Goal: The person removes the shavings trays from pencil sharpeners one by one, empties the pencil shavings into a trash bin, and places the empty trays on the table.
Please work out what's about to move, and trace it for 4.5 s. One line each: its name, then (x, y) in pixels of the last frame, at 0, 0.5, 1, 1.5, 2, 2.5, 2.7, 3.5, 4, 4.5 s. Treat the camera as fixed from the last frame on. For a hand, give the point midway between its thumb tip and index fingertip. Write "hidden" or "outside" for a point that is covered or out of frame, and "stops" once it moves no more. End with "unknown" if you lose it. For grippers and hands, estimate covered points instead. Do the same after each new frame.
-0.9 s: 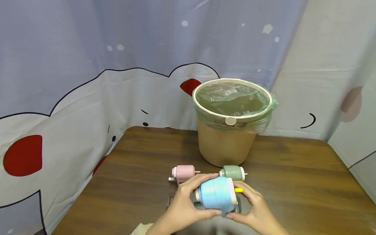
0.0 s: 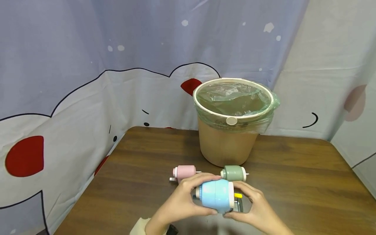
blue pencil sharpener: (216, 196) (218, 197) (217, 197) (215, 194) (212, 194) (207, 191) (206, 188) (215, 187) (236, 191) (257, 189)
clear blue shavings tray: hidden hidden hidden (233, 199) (232, 198) (235, 196) (238, 194) (258, 182) (265, 180) (277, 178)
left hand: (217, 193) (218, 195) (217, 195) (215, 192) (213, 193) (209, 189) (207, 186) (215, 186) (235, 188) (255, 187)
right hand: (222, 197) (225, 197) (225, 199) (229, 195) (232, 195) (236, 194) (241, 191) (261, 182) (268, 180) (279, 179)

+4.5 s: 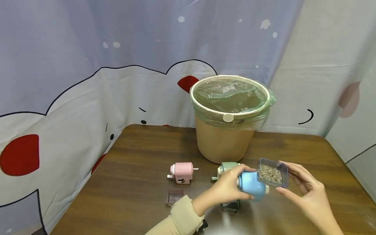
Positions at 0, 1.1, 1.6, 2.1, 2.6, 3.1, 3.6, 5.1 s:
blue pencil sharpener: (253, 185) (274, 184) stops
clear blue shavings tray: (273, 174) (286, 174) (292, 174) (292, 173) (290, 171) (285, 167) (270, 167) (261, 157)
left hand: (251, 183) (278, 176) (277, 176) (276, 175) (283, 173) (270, 170) (241, 173) (203, 169)
right hand: (274, 175) (289, 175) (294, 175) (294, 175) (292, 173) (287, 168) (272, 168) (262, 157)

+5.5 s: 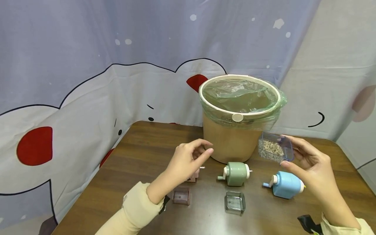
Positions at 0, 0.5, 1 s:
clear blue shavings tray: (275, 148) (275, 130) (279, 108)
left hand: (210, 149) (206, 119) (205, 95)
right hand: (277, 148) (278, 130) (283, 109)

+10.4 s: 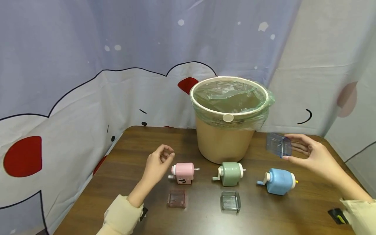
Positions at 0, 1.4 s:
clear blue shavings tray: (278, 146) (279, 205)
left hand: (172, 152) (164, 158)
right hand: (280, 147) (279, 203)

